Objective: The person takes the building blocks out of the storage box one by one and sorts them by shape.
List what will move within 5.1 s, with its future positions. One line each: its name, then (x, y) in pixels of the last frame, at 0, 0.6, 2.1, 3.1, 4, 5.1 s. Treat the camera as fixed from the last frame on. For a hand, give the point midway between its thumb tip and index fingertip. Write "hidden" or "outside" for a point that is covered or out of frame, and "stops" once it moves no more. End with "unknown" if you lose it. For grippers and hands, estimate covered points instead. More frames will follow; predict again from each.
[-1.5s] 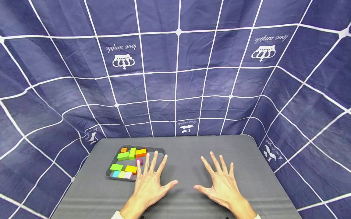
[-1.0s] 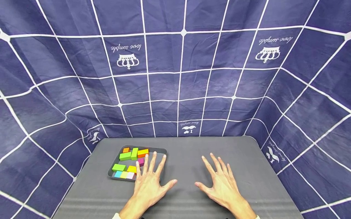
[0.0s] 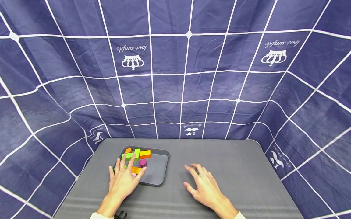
gray storage tray: (141, 165) (141, 165) (151, 170) (167, 173) (178, 173) (178, 175)
magenta cube: (143, 162) (143, 162) (153, 167) (169, 170) (180, 171) (180, 172)
orange rectangular block: (136, 170) (136, 170) (147, 176) (164, 180) (175, 181) (175, 181)
pale pink cube: (134, 175) hidden (145, 182) (163, 187) (174, 188) (174, 188)
orange rectangular block: (145, 154) (145, 154) (154, 158) (168, 161) (177, 161) (177, 161)
left hand: (137, 163) (126, 164) (132, 175) (145, 177) (155, 178) (155, 183)
right hand: (183, 178) (163, 186) (176, 189) (194, 189) (199, 176) (176, 175)

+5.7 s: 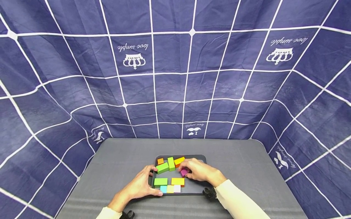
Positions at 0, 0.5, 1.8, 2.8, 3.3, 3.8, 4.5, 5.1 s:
magenta cube: (184, 173) (191, 166) (213, 162) stops
right hand: (179, 175) (187, 169) (212, 164) (200, 165) (185, 177) (173, 193) (175, 190) (178, 186)

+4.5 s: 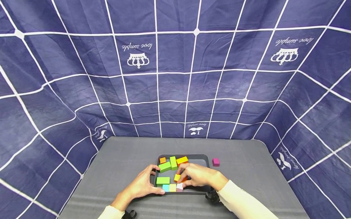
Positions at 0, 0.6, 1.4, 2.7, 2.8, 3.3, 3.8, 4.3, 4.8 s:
orange rectangular block: (180, 179) (185, 179) (188, 178) (201, 174) (202, 173) (208, 173) (215, 173) (219, 176) (220, 178)
right hand: (178, 189) (181, 185) (184, 180) (198, 175) (199, 175) (206, 175) (213, 176) (217, 178) (218, 181)

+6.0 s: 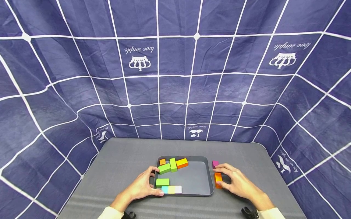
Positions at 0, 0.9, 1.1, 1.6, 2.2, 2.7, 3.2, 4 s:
pale pink cube: (178, 189) (178, 189) (178, 189) (178, 189) (178, 185) (178, 186) (179, 186) (186, 183)
right hand: (214, 179) (184, 185) (179, 186) (175, 189) (175, 187) (176, 190) (177, 190) (184, 185)

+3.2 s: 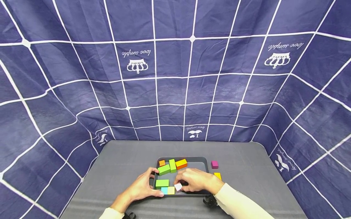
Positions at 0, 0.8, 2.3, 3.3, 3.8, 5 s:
pale pink cube: (178, 187) (185, 183) (203, 169) (220, 163) (224, 163) (222, 164)
right hand: (176, 191) (183, 186) (204, 171) (220, 165) stops

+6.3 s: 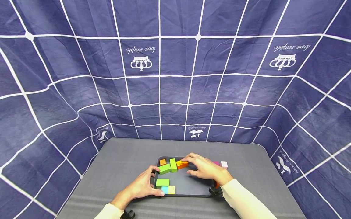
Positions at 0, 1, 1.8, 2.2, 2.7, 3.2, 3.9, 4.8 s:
orange rectangular block: (182, 164) (182, 166) (182, 170) (183, 171) (185, 171) (186, 170) (188, 171) (200, 171)
right hand: (183, 169) (180, 172) (180, 173) (180, 173) (181, 173) (182, 172) (186, 172) (197, 174)

